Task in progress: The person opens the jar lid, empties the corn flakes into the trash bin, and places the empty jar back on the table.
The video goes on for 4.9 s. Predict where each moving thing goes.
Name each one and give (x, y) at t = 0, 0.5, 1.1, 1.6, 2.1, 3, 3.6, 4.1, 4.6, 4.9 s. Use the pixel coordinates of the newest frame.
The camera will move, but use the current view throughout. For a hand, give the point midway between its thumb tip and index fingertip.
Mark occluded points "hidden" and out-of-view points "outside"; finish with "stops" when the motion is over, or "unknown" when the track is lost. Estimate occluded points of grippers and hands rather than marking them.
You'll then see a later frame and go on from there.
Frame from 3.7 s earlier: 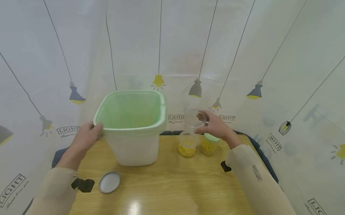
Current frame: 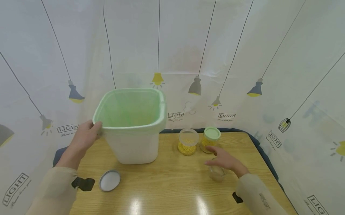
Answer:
wide clear jar of corn flakes: (188, 144) (188, 144) (188, 144) (188, 144) (187, 143) (188, 142) (185, 144) (185, 145) (184, 148) (182, 151)
translucent round plastic lid: (189, 137) (189, 137) (189, 137) (189, 137) (188, 137) (189, 137) (186, 138) (186, 139) (185, 141) (182, 145)
right hand: (203, 151) (190, 154) (188, 151) (188, 146) (188, 145) (190, 140) (186, 141) (185, 142) (185, 144) (182, 147)

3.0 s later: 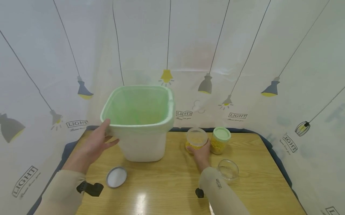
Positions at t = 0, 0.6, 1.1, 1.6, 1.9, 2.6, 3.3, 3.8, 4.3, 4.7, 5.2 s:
wide clear jar of corn flakes: (196, 142) (193, 144) (193, 145) (192, 148) (190, 152) (180, 168) (177, 177) (177, 180) (177, 181) (178, 180) (178, 177)
translucent round plastic lid: (197, 137) (194, 138) (194, 139) (193, 142) (190, 145) (181, 160) (177, 170) (178, 174) (178, 175) (179, 175) (178, 170)
left hand: (116, 118) (116, 118) (115, 118) (109, 118) (103, 126) (132, 155) (173, 164) (182, 172) (183, 174) (184, 174) (184, 168)
right hand: (198, 140) (194, 141) (193, 142) (193, 144) (190, 148) (183, 161) (179, 169) (179, 171) (179, 172) (179, 171) (178, 167)

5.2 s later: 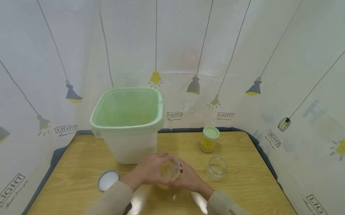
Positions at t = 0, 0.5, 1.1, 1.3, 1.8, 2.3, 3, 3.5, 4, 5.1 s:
left hand: (175, 166) (173, 166) (171, 173) (173, 173) (173, 168) (171, 171) (174, 165) (172, 168) (175, 164) (174, 165)

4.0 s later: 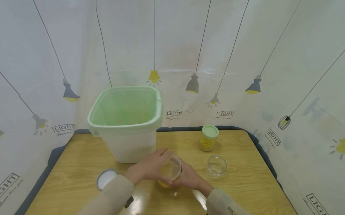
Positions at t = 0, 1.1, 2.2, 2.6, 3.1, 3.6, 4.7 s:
translucent round plastic lid: (170, 168) (168, 167) (166, 168) (166, 169) (167, 169) (167, 169) (161, 162)
left hand: (174, 163) (173, 164) (173, 163) (173, 170) (174, 169) (175, 167) (169, 159)

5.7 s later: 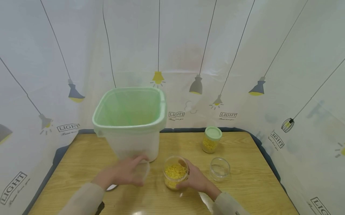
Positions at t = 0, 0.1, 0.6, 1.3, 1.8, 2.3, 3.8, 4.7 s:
wide clear jar of corn flakes: (176, 173) (176, 173) (176, 174) (177, 174) (177, 174) (176, 174) (177, 172) (182, 158)
translucent round plastic lid: (140, 171) (139, 171) (136, 174) (135, 179) (133, 183) stops
left hand: (149, 168) (148, 168) (143, 167) (139, 169) (136, 176) (136, 177) (140, 168) (130, 146)

